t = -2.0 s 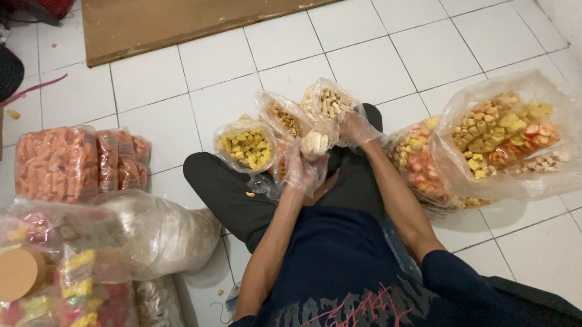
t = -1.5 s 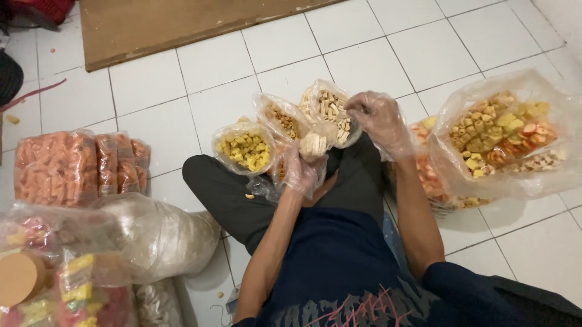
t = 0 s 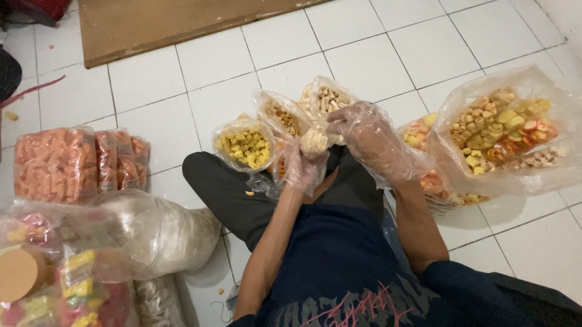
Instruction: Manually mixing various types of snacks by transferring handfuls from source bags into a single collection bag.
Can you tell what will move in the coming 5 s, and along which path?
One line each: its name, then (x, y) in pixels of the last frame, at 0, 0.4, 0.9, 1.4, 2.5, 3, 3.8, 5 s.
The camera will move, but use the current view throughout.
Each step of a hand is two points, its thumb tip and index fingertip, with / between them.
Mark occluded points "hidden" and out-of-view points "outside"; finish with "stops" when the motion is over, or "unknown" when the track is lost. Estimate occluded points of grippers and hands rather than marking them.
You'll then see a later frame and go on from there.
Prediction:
right hand: (341, 128)/(329, 133) (349, 144)/(325, 140) (325, 140)/(333, 141) (320, 139)/(327, 139) (325, 154)/(324, 152) (332, 124)/(335, 122) (336, 121)/(338, 118) (321, 149)/(324, 131)

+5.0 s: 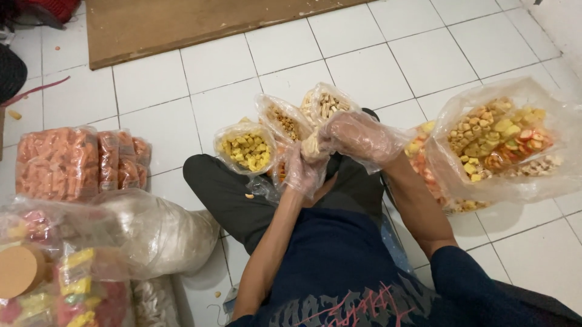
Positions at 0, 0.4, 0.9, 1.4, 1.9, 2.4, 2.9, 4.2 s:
right hand: (323, 149)/(326, 131) (324, 157)/(323, 143) (335, 141)/(320, 138) (334, 160)/(333, 146) (331, 151)/(326, 140) (339, 114)/(343, 115) (338, 129)/(336, 125) (341, 127)/(342, 124)

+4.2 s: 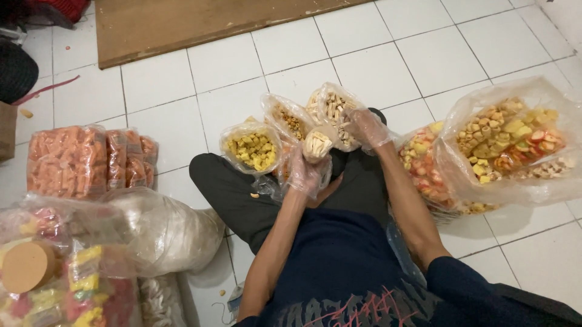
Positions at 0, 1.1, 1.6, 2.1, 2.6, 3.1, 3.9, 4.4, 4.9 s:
right hand: (346, 128)/(347, 125) (326, 143)/(321, 135) (319, 137)/(329, 118) (329, 135)/(340, 126) (331, 137)/(342, 137) (348, 109)/(346, 107) (331, 141)/(330, 130) (342, 139)/(340, 138) (344, 128)/(345, 121)

